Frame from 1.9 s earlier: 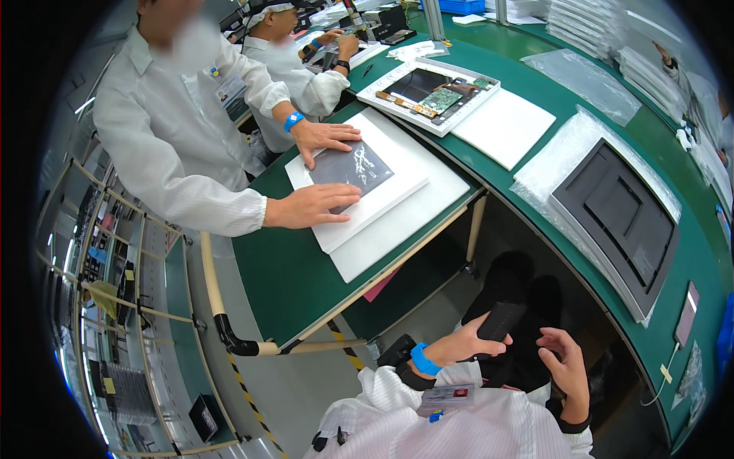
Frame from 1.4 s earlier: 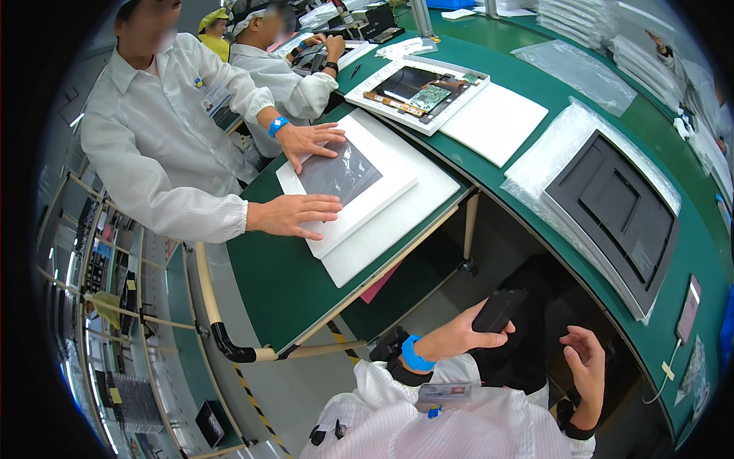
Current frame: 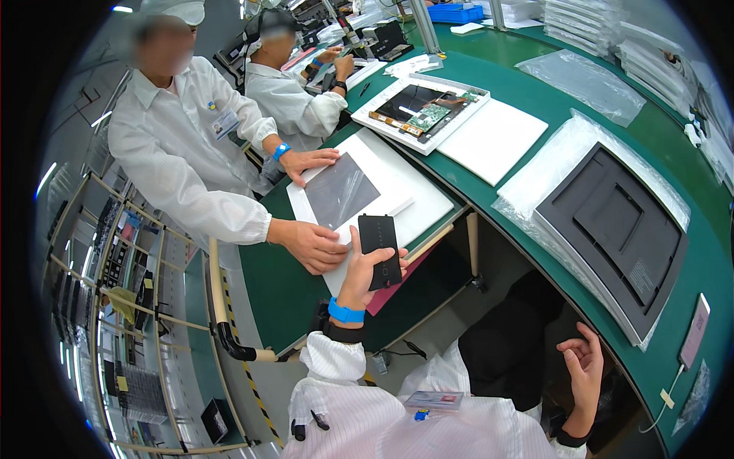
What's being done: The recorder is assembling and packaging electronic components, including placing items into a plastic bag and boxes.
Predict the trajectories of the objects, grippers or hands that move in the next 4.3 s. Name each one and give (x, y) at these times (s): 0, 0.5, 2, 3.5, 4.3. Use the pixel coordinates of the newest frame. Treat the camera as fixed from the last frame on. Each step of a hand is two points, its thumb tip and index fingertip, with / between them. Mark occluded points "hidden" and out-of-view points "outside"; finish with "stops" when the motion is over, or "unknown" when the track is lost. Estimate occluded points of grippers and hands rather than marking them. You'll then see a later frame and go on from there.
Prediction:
black rectangular plastic part: (380, 250) (403, 252) (465, 348) (559, 452) (564, 443)
clear plastic bag: hidden hidden (237, 358) (588, 401) (588, 399)
left hand: (390, 250)/(366, 227) (414, 255)/(405, 230) (255, 378)/(255, 375) (567, 411)/(571, 411) (568, 413)/(566, 414)
right hand: (567, 352)/(578, 324) (593, 356)/(602, 334) (476, 348)/(463, 299) (580, 445)/(567, 427) (588, 432)/(570, 417)

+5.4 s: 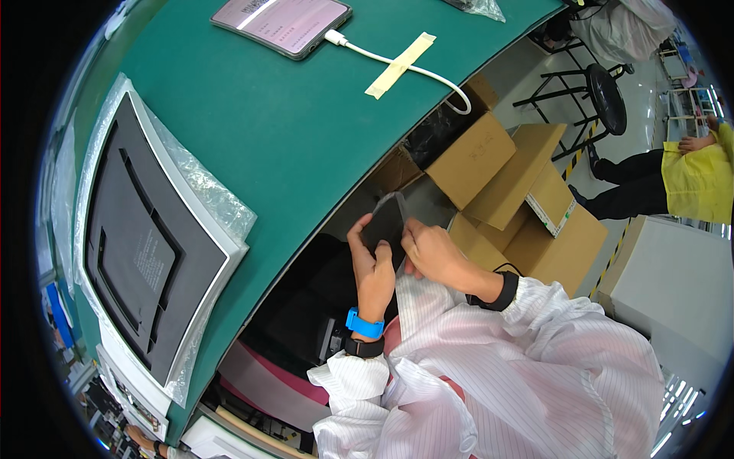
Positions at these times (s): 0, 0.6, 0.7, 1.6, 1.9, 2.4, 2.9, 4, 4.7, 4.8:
black rectangular plastic part: (385, 228) (372, 234) (372, 232) (366, 249) (393, 251) (393, 240) (398, 265) (444, 271) (440, 272) (442, 246)
clear plastic bag: (387, 224) (378, 236) (377, 236) (369, 254) (400, 249) (401, 243) (404, 267) (443, 267) (434, 256) (431, 241)
left hand: (386, 243)/(367, 215) (358, 230)/(340, 217) (353, 230)/(347, 216) (337, 248)/(360, 233) (367, 249)/(348, 228) (383, 252)/(365, 240) (373, 277)/(363, 254) (427, 238)/(433, 238) (412, 238)/(396, 209) (366, 236)/(377, 228)
right hand: (407, 237)/(409, 244) (414, 231)/(413, 242) (416, 231)/(416, 240) (390, 263)/(393, 271) (426, 218)/(437, 235) (419, 238)/(442, 194) (427, 255)/(430, 236) (464, 273)/(465, 269) (479, 251)/(480, 252) (489, 240)/(488, 251)

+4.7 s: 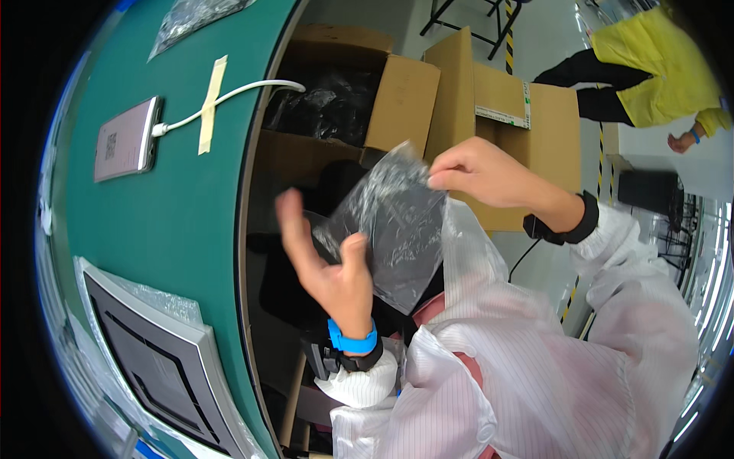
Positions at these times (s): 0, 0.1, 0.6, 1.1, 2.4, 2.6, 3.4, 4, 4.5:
black rectangular plastic part: (404, 239) (393, 212) (401, 224) (406, 222) (376, 228) (375, 222) (454, 227) (474, 157) (429, 149)
clear plastic bag: (388, 227) (379, 214) (380, 226) (394, 221) (368, 223) (368, 216) (452, 223) (475, 157) (434, 149)
left hand: (346, 228)/(319, 210) (319, 247)/(334, 229) (329, 237)/(349, 225) (395, 219)/(384, 195) (382, 223)/(377, 208) (381, 220)/(378, 203) (464, 232)/(452, 200) (214, 270)/(230, 240) (181, 394)/(180, 379)
right hand: (428, 195)/(434, 194) (434, 177)/(443, 187) (436, 177)/(444, 176) (412, 160)/(417, 173) (396, 224)/(399, 213) (390, 234)/(383, 217) (468, 210)/(451, 202) (484, 162)/(484, 163) (425, 147)/(428, 144)

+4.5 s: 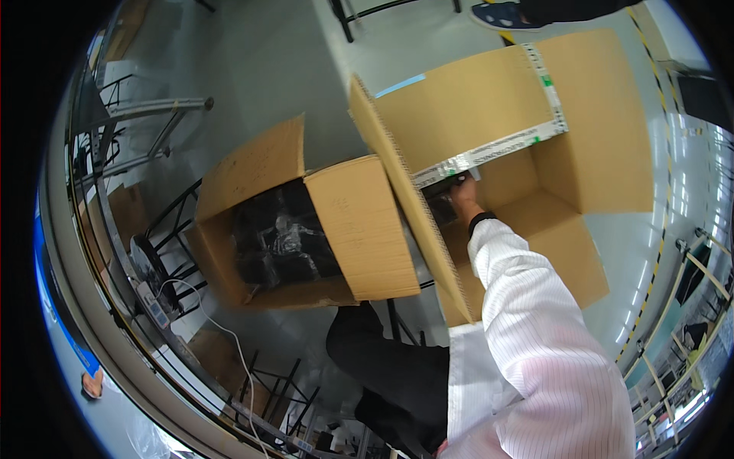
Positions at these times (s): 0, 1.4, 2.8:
left hand: outside outside (402, 434)/(393, 429)
right hand: (453, 181)/(455, 172) (570, 306)/(561, 304) (541, 373)/(531, 365)

